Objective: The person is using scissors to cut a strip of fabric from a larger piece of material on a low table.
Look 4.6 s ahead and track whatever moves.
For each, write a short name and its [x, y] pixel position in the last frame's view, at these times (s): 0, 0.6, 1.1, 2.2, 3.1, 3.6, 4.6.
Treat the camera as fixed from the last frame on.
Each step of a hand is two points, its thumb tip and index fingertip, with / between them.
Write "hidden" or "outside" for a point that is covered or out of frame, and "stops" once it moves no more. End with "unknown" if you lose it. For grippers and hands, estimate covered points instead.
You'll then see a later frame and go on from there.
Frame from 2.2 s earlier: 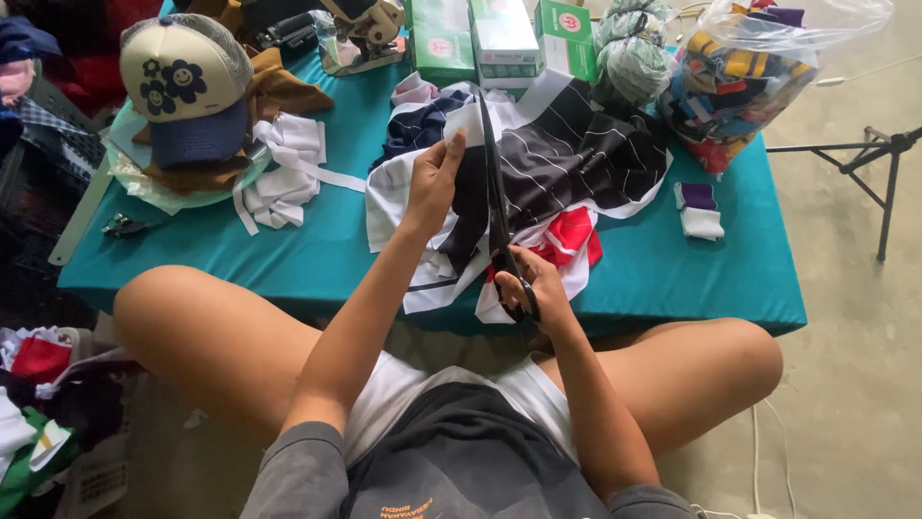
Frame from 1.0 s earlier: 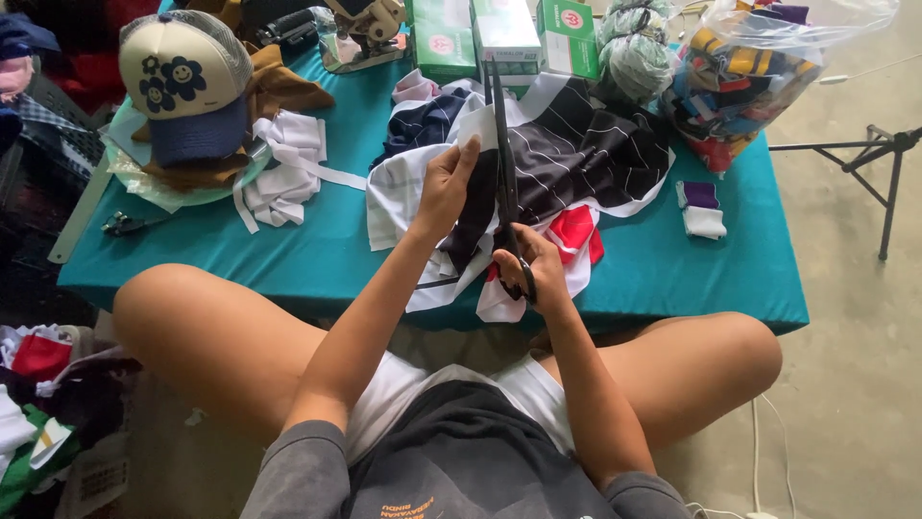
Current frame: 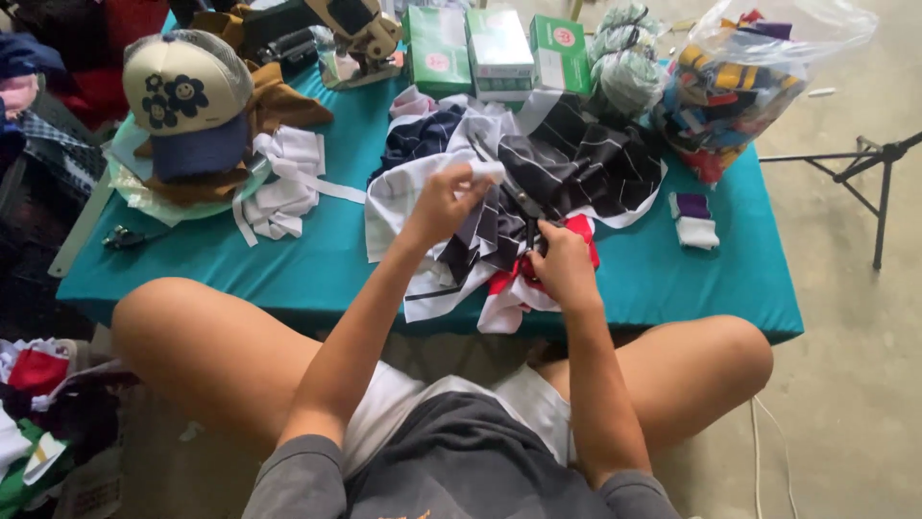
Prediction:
black and white fabric strip: [470, 216] [549, 206] [590, 166] [524, 152] [492, 144] [486, 156] [554, 182]
left hand: [498, 179]/[490, 189] [536, 252]/[541, 242] [437, 184]/[429, 191] [325, 118]/[340, 132] [190, 103]/[207, 101] [152, 114]/[168, 108] [512, 228]/[507, 168]
right hand: [531, 255]/[538, 224] [583, 181]/[576, 183] [761, 150]/[754, 151] [713, 161]/[705, 170] [791, 188]/[777, 183] [802, 196]/[803, 194] [576, 184]/[564, 191]

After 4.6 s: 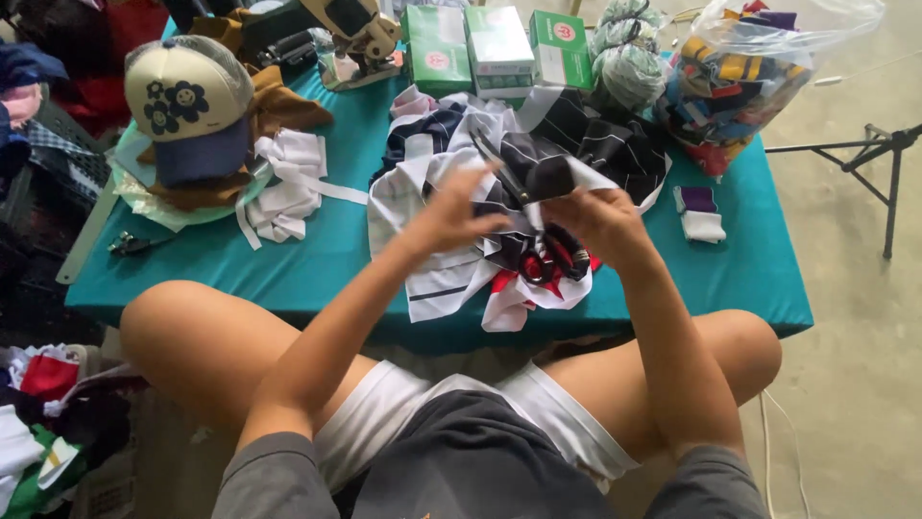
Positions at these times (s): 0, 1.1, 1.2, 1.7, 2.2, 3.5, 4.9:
black and white fabric strip: [550, 179] [456, 180] [449, 183] [453, 180] [546, 210] [503, 211] [517, 207]
left hand: [510, 226]/[503, 165] [317, 103]/[346, 99] [275, 110]/[303, 103] [227, 123]/[248, 108] [378, 132]/[401, 133] [443, 208]/[453, 199] [522, 257]/[519, 178]
right hand: [572, 180]/[561, 187] [554, 221]/[552, 225] [576, 222]/[576, 228] [660, 191]/[657, 192] [732, 159]/[727, 153] [553, 235]/[545, 234] [551, 205]/[532, 198]

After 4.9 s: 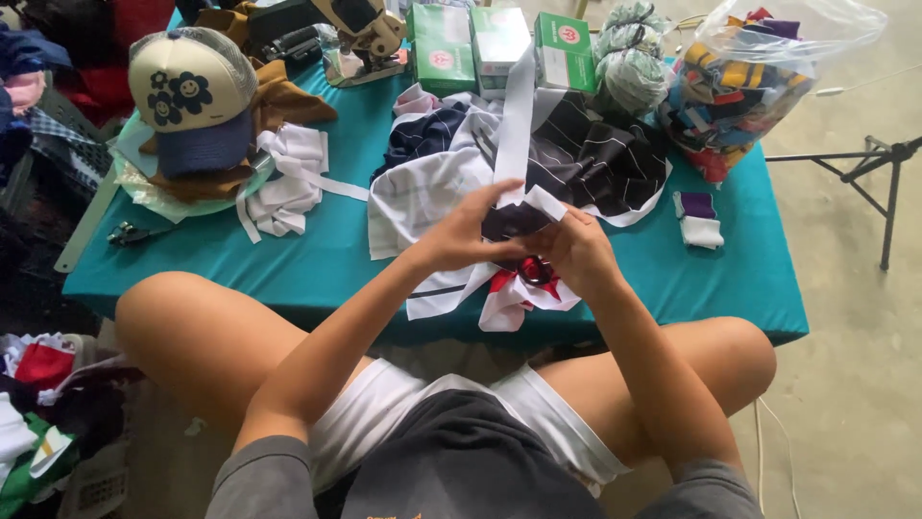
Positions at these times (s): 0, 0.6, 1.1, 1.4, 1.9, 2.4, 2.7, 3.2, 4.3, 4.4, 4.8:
black and white fabric strip: [519, 209] [524, 215] [512, 198] [518, 218] [517, 220] [515, 215] [517, 213] [521, 206] [526, 206] [526, 204] [539, 202]
left hand: [523, 259]/[522, 180] [517, 213]/[505, 216] [515, 204]/[522, 192] [528, 227]/[541, 189] [518, 206]/[519, 206] [517, 198]/[516, 205] [522, 208]/[517, 203] [514, 217]/[512, 202] [521, 220]/[520, 214] [522, 216]/[521, 208] [528, 244]/[529, 220]
right hand: [552, 208]/[534, 201] [548, 199]/[542, 217] [506, 233]/[519, 183] [525, 220]/[518, 200] [522, 216]/[525, 209] [524, 218]/[524, 209] [517, 222]/[517, 209] [519, 224]/[520, 207] [530, 219]/[531, 200] [527, 217]/[528, 201] [553, 191]/[555, 189]

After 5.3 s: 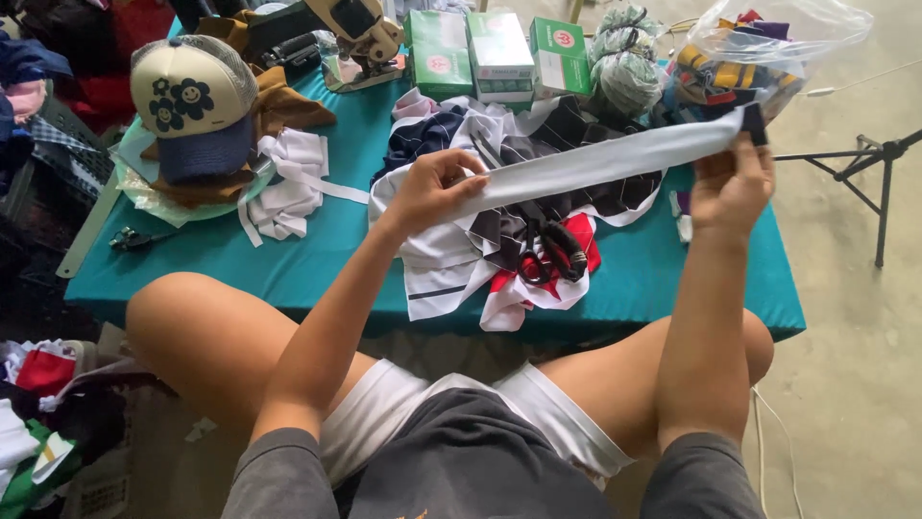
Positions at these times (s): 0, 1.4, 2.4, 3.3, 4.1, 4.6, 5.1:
black and white fabric strip: [605, 160] [518, 207] [520, 199] [520, 204] [515, 210] [519, 216] [525, 211]
left hand: [487, 184]/[486, 180] [515, 214]/[514, 206] [512, 196]/[512, 166] [519, 207]/[517, 195] [514, 211]/[514, 206] [496, 210]/[517, 195] [520, 202]/[517, 192]
right hand: [744, 136]/[748, 128] [527, 211]/[526, 205] [550, 205]/[553, 166] [525, 215]/[521, 210] [522, 218]/[520, 211] [548, 205]/[527, 196] [526, 217]/[532, 186]

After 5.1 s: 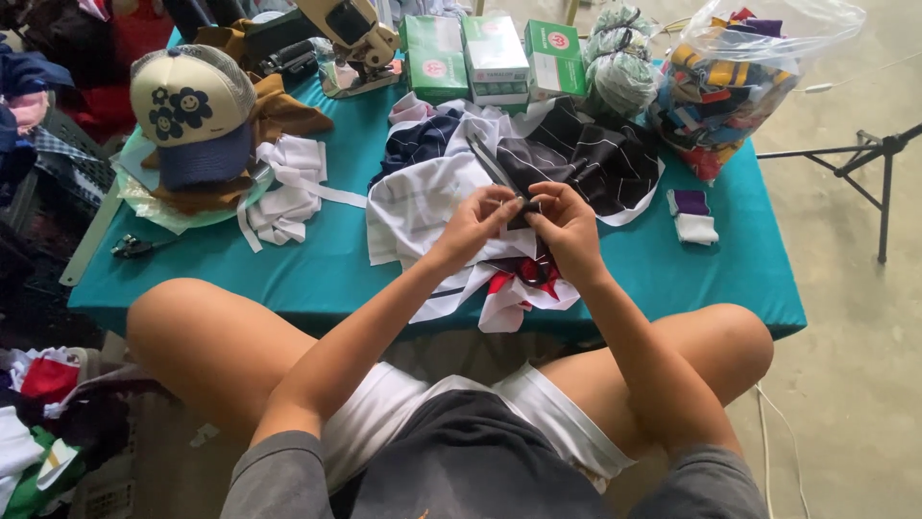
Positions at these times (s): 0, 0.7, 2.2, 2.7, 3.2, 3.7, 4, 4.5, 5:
black and white fabric strip: [521, 212] [509, 201] [515, 205] [582, 172] [559, 193] [516, 211] [511, 198] [514, 205] [513, 210]
left hand: [516, 203]/[513, 193] [505, 199]/[510, 183] [516, 216]/[513, 185] [491, 192]/[480, 203] [486, 206]/[481, 182] [510, 218]/[511, 208] [505, 192]/[507, 184] [512, 197]/[511, 188] [503, 189]/[509, 195]
right hand: [523, 218]/[528, 187] [511, 225]/[532, 171] [525, 208]/[525, 209] [699, 141]/[696, 152] [614, 161]/[611, 159] [517, 226]/[514, 219] [533, 210]/[543, 167] [515, 215]/[512, 199] [517, 219]/[513, 212]

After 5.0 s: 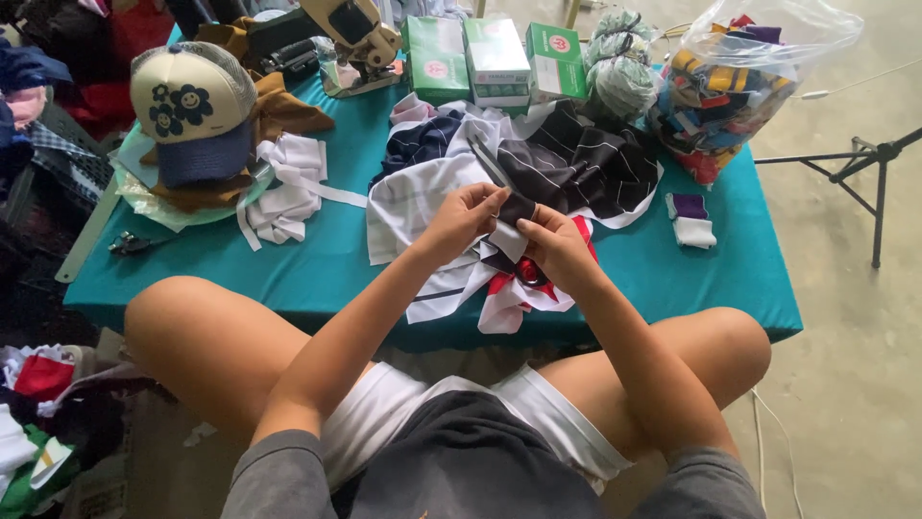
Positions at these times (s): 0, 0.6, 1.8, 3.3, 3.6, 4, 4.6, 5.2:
left hand: [505, 191]/[510, 197] [513, 216]/[510, 203] [497, 218]/[510, 202] [504, 197]/[507, 197] [518, 203]/[518, 212] [513, 215]/[509, 196] [514, 207]/[514, 212] [517, 208]/[516, 206]
right hand: [519, 221]/[514, 214] [517, 223]/[516, 214] [544, 204]/[528, 201] [512, 222]/[509, 215] [522, 214]/[520, 212] [526, 212]/[522, 210] [513, 218]/[509, 218] [517, 218]/[514, 217]

